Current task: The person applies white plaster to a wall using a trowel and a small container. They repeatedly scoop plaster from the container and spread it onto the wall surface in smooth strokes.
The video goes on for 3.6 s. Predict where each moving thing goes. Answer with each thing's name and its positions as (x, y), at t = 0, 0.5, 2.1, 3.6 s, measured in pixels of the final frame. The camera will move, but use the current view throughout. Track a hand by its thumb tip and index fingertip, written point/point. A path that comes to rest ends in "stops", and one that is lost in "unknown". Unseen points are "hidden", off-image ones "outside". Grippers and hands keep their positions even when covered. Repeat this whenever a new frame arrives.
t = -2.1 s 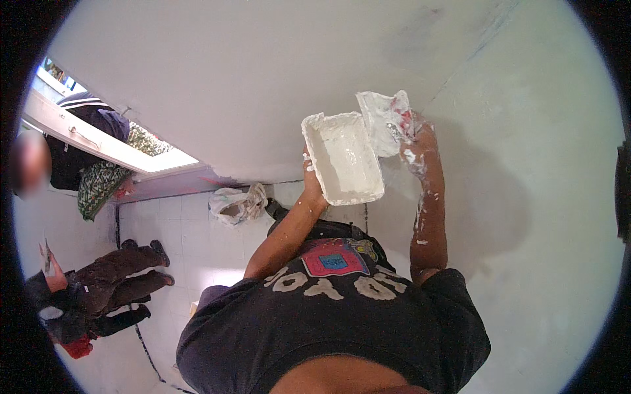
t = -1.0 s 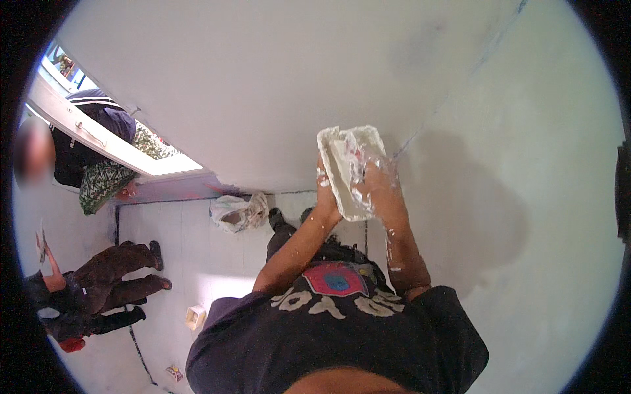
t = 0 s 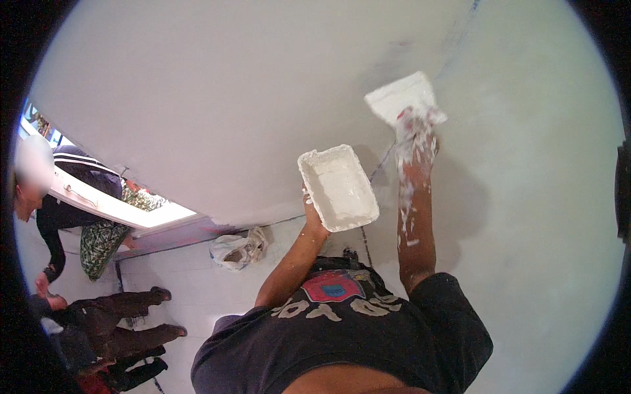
plaster-covered trowel: (406, 101) (381, 53) (380, 85) (383, 85)
right hand: (405, 121)/(415, 107) (362, 70)/(382, 53) (373, 103)/(380, 92) (371, 109)/(384, 94)

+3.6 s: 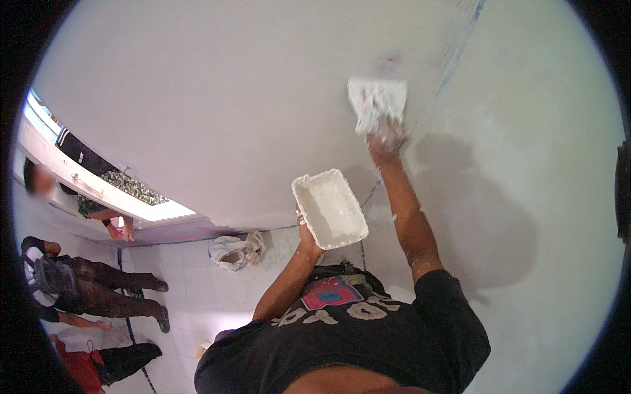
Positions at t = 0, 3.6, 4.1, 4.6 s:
plaster-covered trowel: (378, 102) (381, 40) (387, 139) (390, 101)
right hand: (364, 127)/(377, 112) (366, 72)/(375, 52) (379, 155)/(388, 143) (378, 124)/(390, 110)

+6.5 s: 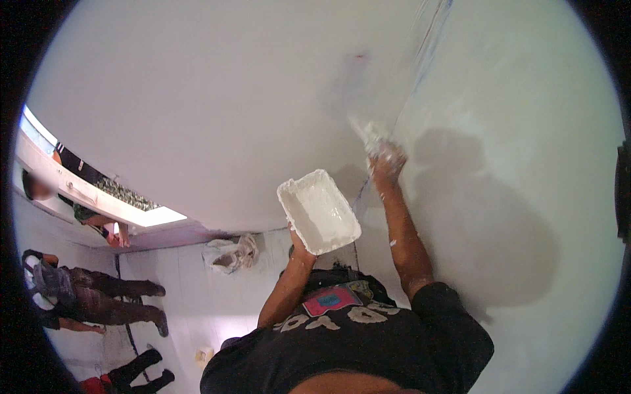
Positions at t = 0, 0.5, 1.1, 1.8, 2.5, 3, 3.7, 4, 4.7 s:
plaster-covered trowel: (373, 136) (364, 131) (412, 59) (367, 129) (457, 35) (378, 128) (372, 126) (415, 31) (365, 154)
right hand: (368, 156)/(379, 140) (352, 150)/(358, 136) (414, 71)/(412, 55) (367, 157)/(369, 138) (441, 33)/(445, 14) (370, 152)/(380, 133) (367, 147)/(373, 130) (400, 63)/(421, 45) (359, 164)/(363, 149)

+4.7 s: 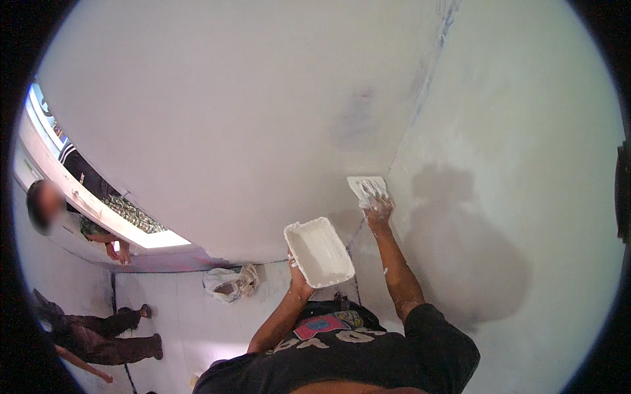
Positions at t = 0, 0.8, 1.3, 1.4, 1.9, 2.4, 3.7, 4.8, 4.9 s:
white rectangular plaster container: (319, 252) (321, 250) (320, 252) (319, 254) (320, 250) (315, 256) (352, 236) (346, 233) (347, 231)
plaster-covered trowel: (369, 189) (359, 187) (396, 116) (382, 143) (345, 238) (322, 250) (393, 177) (408, 150) (409, 148)
left hand: (293, 249)/(312, 241) (294, 246)/(314, 238) (288, 248)/(312, 237) (289, 249)/(314, 240) (295, 239)/(319, 232) (294, 241)/(320, 236) (330, 233)/(346, 225) (323, 228)/(339, 222) (324, 228)/(341, 219)
right hand: (363, 199)/(367, 185) (352, 204)/(357, 190) (375, 150)/(387, 136) (370, 169)/(381, 158) (348, 249)/(347, 239) (325, 265)/(325, 248) (409, 195)/(407, 186) (390, 172)/(399, 163) (391, 172)/(399, 162)

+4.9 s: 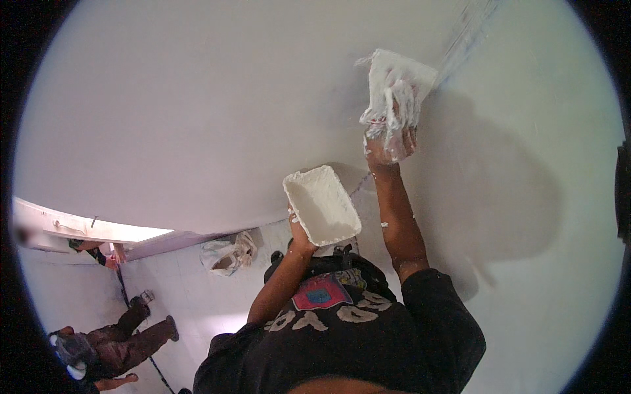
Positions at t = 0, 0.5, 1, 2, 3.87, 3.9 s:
white rectangular plaster container: (322, 205) (322, 207) (322, 209) hidden (307, 214) (307, 214)
plaster-covered trowel: (397, 88) (356, 93) (331, 103) (369, 56) (339, 25) (335, 33)
right hand: (374, 123)/(385, 109) (333, 120)/(343, 100) (323, 135)/(328, 110) (345, 98)/(356, 79) (329, 92)/(336, 84) (324, 89)/(331, 80)

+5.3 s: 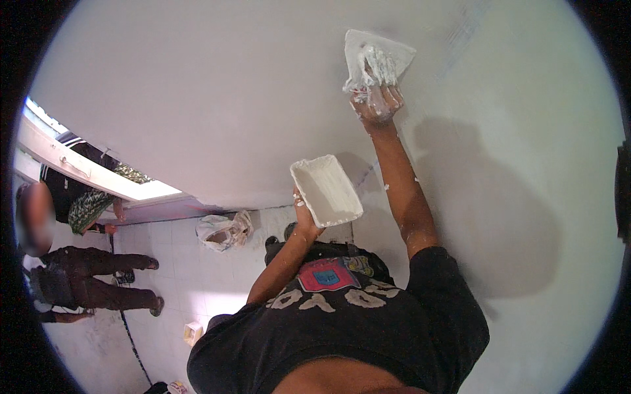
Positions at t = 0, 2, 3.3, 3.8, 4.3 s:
white rectangular plaster container: (326, 190) (327, 188) (325, 180) (330, 178) (337, 179)
plaster-covered trowel: (376, 61) (370, 91) (342, 171) (339, 170) (346, 176)
left hand: (301, 182)/(322, 172) (301, 181)/(323, 171) (300, 163)/(327, 153) (303, 162)/(337, 153) (306, 162)/(340, 155)
right hand: (357, 84)/(364, 63) (353, 119)/(360, 104) (339, 191)/(344, 168) (341, 175)/(347, 156) (365, 164)/(367, 150)

